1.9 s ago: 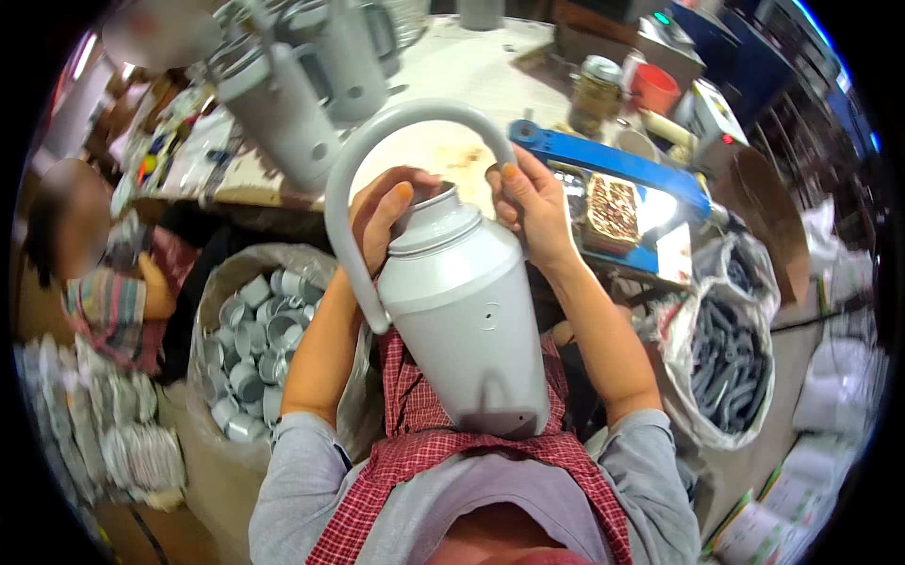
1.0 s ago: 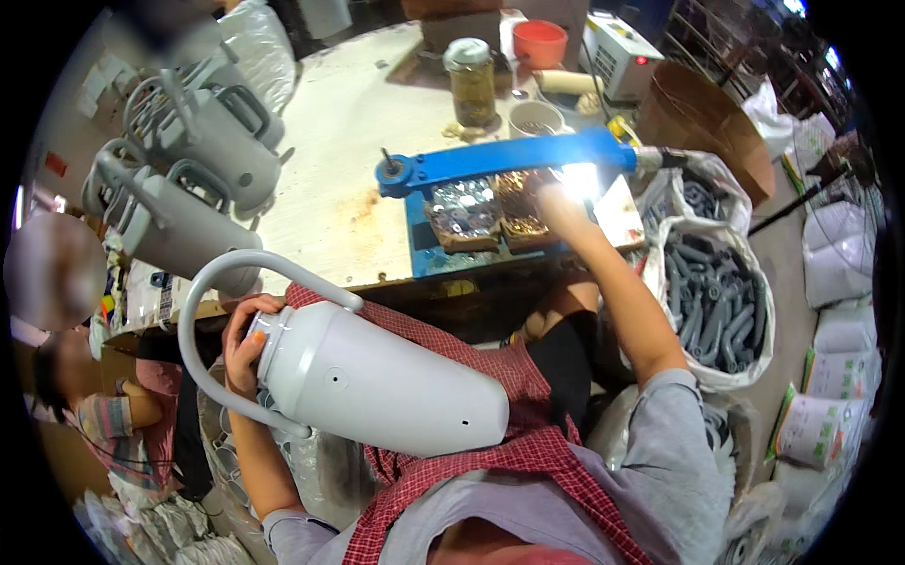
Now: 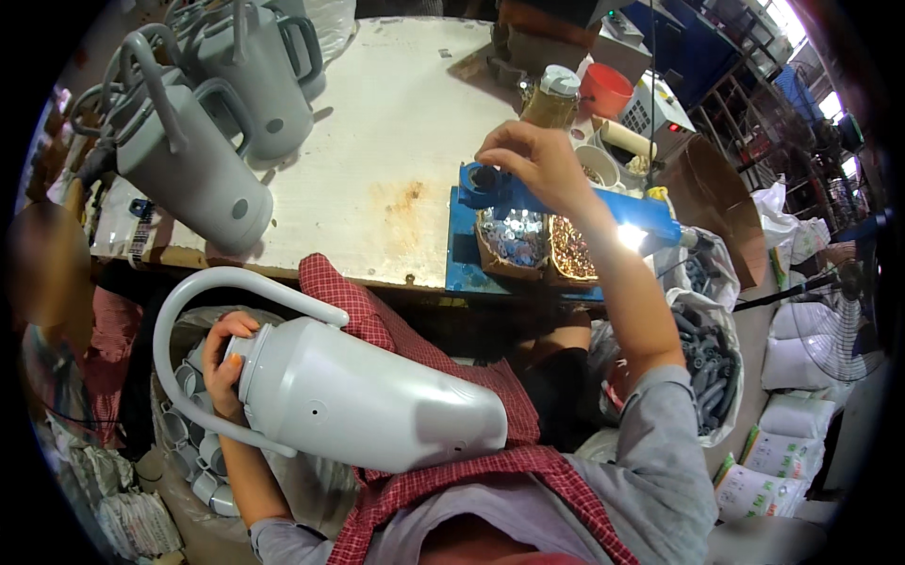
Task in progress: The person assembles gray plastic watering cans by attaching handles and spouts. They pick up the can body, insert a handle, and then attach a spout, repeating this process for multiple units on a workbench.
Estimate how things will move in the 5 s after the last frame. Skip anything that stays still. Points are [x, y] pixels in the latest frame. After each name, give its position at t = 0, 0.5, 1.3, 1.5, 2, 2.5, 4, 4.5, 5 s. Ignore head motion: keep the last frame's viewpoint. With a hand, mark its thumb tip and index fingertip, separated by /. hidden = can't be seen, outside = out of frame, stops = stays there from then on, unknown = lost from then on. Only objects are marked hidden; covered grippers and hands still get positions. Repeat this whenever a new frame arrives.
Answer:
light gray plastic can body with loop handle: [371, 398] [369, 392] [341, 328] [327, 279] [385, 216] [528, 190] [518, 192] [528, 187] [493, 186]
dark gray plastic side handle: hidden hidden hidden hidden hidden hidden [711, 312] [603, 151] [522, 137]
left hand: [238, 363]/[247, 334] [238, 354]/[248, 327] [175, 340]/[179, 317] [174, 331]/[180, 312] [216, 264]/[220, 244] [403, 189]/[389, 162] [370, 176]/[372, 161] [419, 185]/[413, 166] [422, 180]/[417, 166]
right hand: [488, 156]/[489, 152] [485, 167]/[491, 146] [527, 191]/[524, 178] [511, 154]/[506, 142] [525, 220]/[528, 188] [652, 235]/[659, 220] [709, 320]/[720, 304] [601, 168]/[592, 133] [516, 158]/[503, 129]

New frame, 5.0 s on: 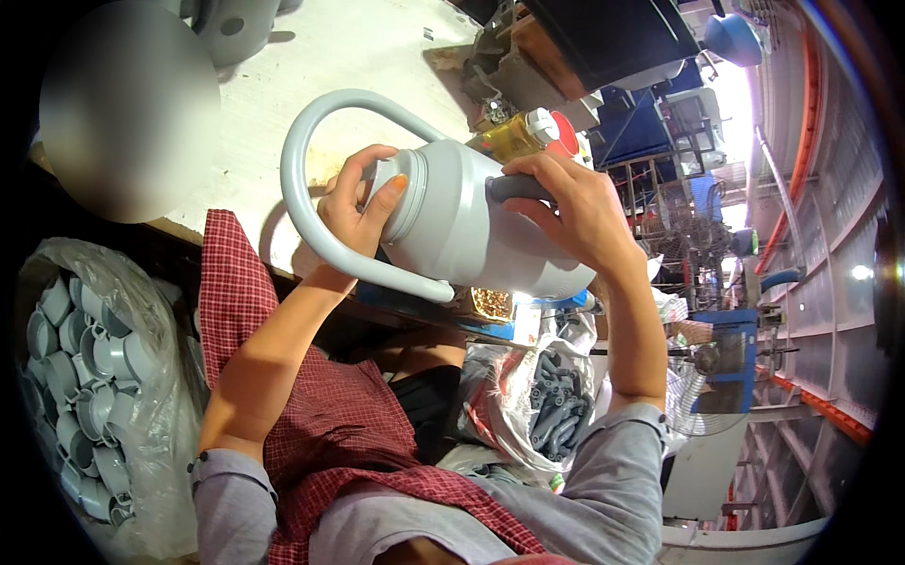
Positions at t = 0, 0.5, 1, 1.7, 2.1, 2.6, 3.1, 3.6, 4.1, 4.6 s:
light gray plastic can body with loop handle: [474, 219] [469, 214] [473, 220] [450, 207] [207, 266] [218, 281] [247, 293] [249, 278] [228, 265] [233, 272]
dark gray plastic side handle: [534, 191] [534, 192] [532, 197] [511, 152] [132, 127] [144, 153] [188, 161] [183, 146] [151, 143] [161, 135]
small copper rivet: hidden hidden hidden hidden hidden hidden hidden hidden [490, 179] [469, 178]
left hand: [399, 181]/[391, 157] [407, 184]/[397, 159] [402, 190]/[391, 160] [298, 126]/[309, 93] [34, 351]/[31, 294] [61, 392]/[53, 336] [69, 387]/[67, 342] stops
right hand: [517, 206]/[519, 172] [519, 207]/[519, 175] [510, 212]/[513, 181] [471, 173]/[492, 133] [491, 290]/[493, 280] [460, 266]/[463, 254] [482, 265]/[481, 259] [510, 275]/[513, 274] [495, 171]/[494, 179] [477, 171]/[475, 177]

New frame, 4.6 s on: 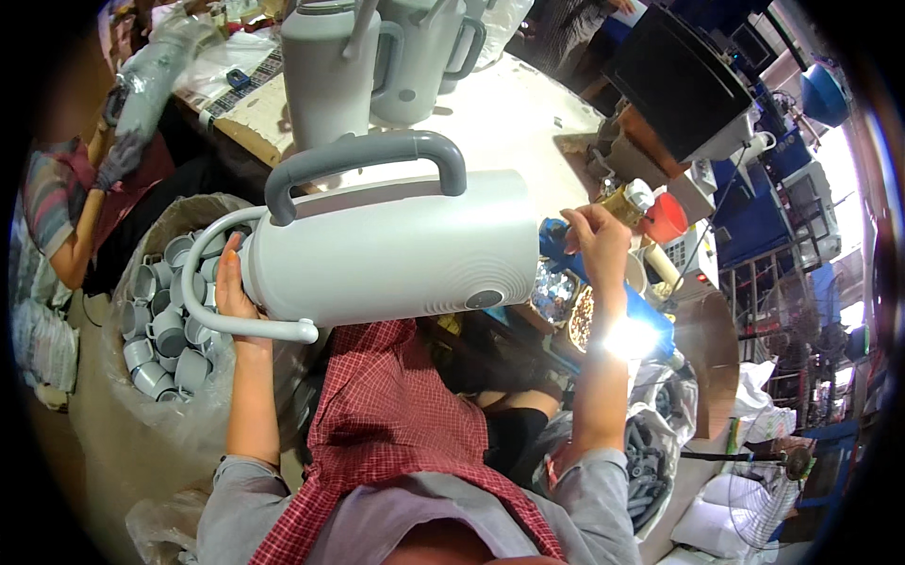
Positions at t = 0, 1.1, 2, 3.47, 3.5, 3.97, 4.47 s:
light gray plastic can body with loop handle: [389, 250] [388, 339] [387, 263] [505, 238] stops
dark gray plastic side handle: [362, 148] [403, 291] [375, 176] [506, 166] [506, 165] [523, 155] [528, 158]
left hand: [226, 258]/[237, 238] [235, 270]/[245, 252] [231, 237]/[238, 221] [360, 178]/[367, 169] [361, 178]/[368, 168] [359, 171]/[363, 158] [365, 164]/[368, 151]
right hand: [570, 213]/[570, 218] [550, 304]/[550, 296] [596, 232]/[599, 226] [607, 277]/[608, 274] [607, 278]/[609, 274] [587, 200]/[586, 175] [585, 214]/[586, 191]

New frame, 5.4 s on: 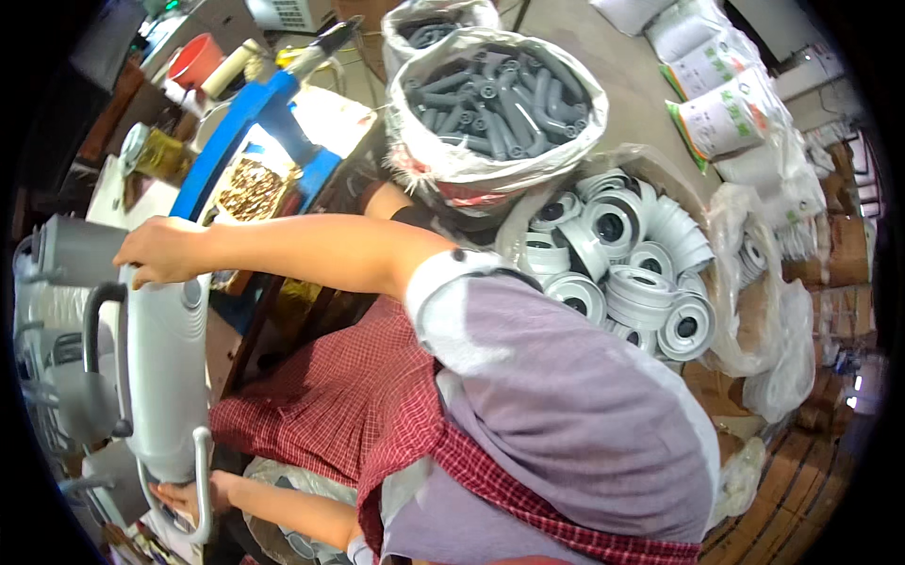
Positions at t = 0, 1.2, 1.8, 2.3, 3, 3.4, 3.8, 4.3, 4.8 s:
light gray plastic can body with loop handle: [167, 367] [272, 417] [255, 456] [176, 516] [160, 511] [152, 508] [143, 497] stops
dark gray plastic side handle: [90, 346] [204, 452] [234, 452] [110, 453] [128, 462] [117, 458] [114, 470] stops
round gray threaded base cap: hidden [211, 335] [253, 281] [206, 497] [194, 502] [181, 501] [167, 501] hidden hidden
light gray plastic can body with loop handle: hidden [94, 258] [94, 258] [94, 258] [94, 258] [93, 263] [127, 359] [319, 406] [317, 413]
left hand: [166, 498]/[158, 491] [278, 532]/[262, 518] outside unknown
right hand: [137, 294]/[123, 274] [258, 397]/[186, 338] [248, 326]/[244, 312] [241, 359]/[237, 355] [67, 323]/[58, 302] [46, 290]/[44, 268] unknown

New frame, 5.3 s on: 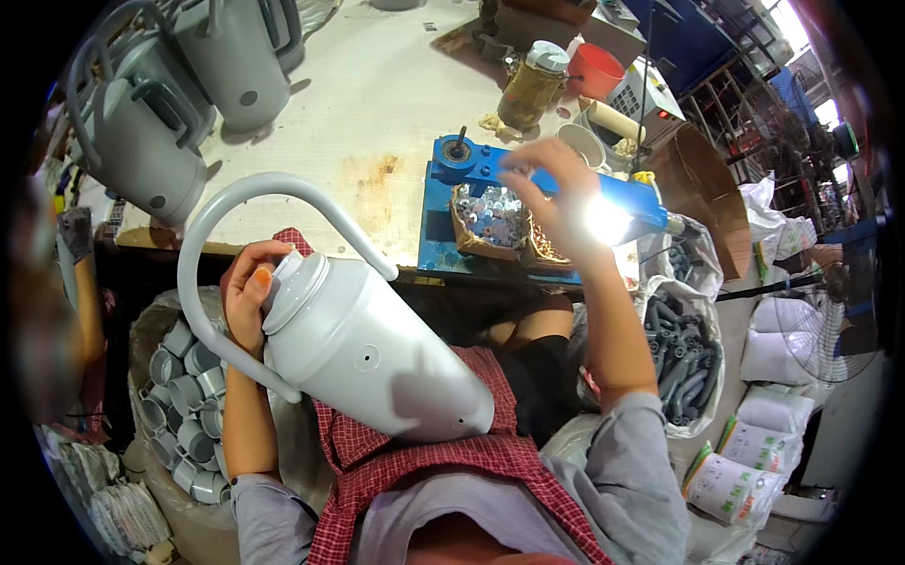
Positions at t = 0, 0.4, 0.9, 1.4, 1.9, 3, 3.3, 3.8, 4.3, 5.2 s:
light gray plastic can body with loop handle: [379, 350] [381, 354] [377, 351] [381, 349] [360, 321] [304, 262] [327, 215] [506, 182] [510, 186] [494, 182]
left hand: [263, 271]/[282, 253] [263, 266]/[282, 251] [264, 257]/[280, 250] [290, 283]/[279, 289] [187, 267]/[202, 293] [153, 318]/[173, 294] [163, 280]/[183, 259] [376, 184]/[374, 174] [393, 186]/[391, 176] [362, 189]/[367, 191]
right hand: [510, 178]/[513, 165] [469, 128]/[476, 124] [469, 132]/[468, 127] [489, 223]/[488, 216] [485, 228]/[492, 218] [496, 133]/[478, 117] [505, 179]/[499, 150] [631, 225]/[636, 209] [633, 229]/[641, 212] [623, 237]/[630, 220]

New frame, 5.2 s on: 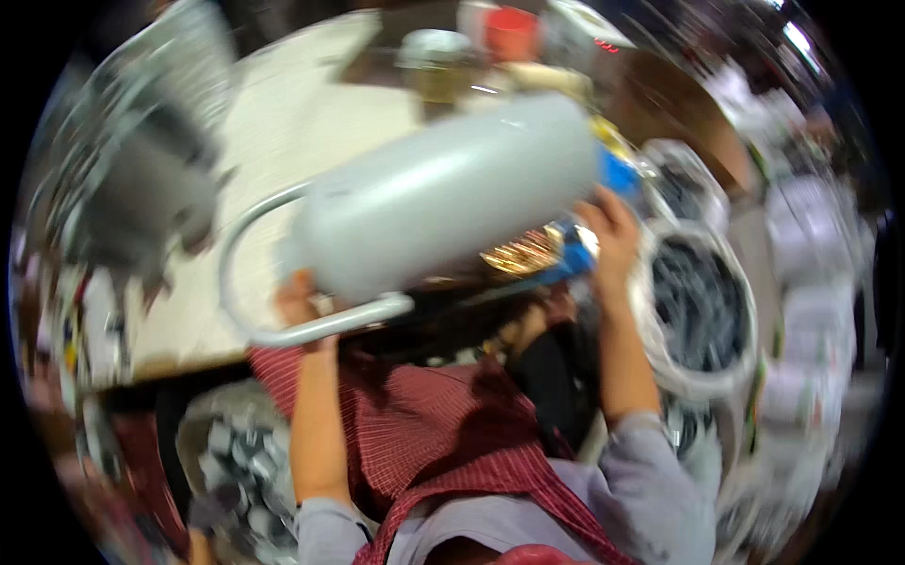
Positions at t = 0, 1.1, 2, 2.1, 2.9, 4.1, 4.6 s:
light gray plastic can body with loop handle: [441, 198] [420, 183] [391, 207] [397, 210] [387, 215] [380, 211] [252, 378]
dark gray plastic side handle: hidden [707, 275] [350, 157] [351, 158] [354, 156] [286, 160] [124, 386]
left hand: [304, 274]/[312, 271] [276, 259]/[292, 238] [347, 265]/[338, 248] [349, 262]/[339, 247] [348, 269]/[342, 250] [237, 260]/[271, 253] [208, 496]/[197, 464]
right hand: [584, 216]/[586, 192] [673, 280]/[684, 258] [354, 184]/[339, 149] [350, 184]/[336, 149] [356, 183]/[337, 152] [292, 202]/[282, 149] [499, 233]/[495, 224]

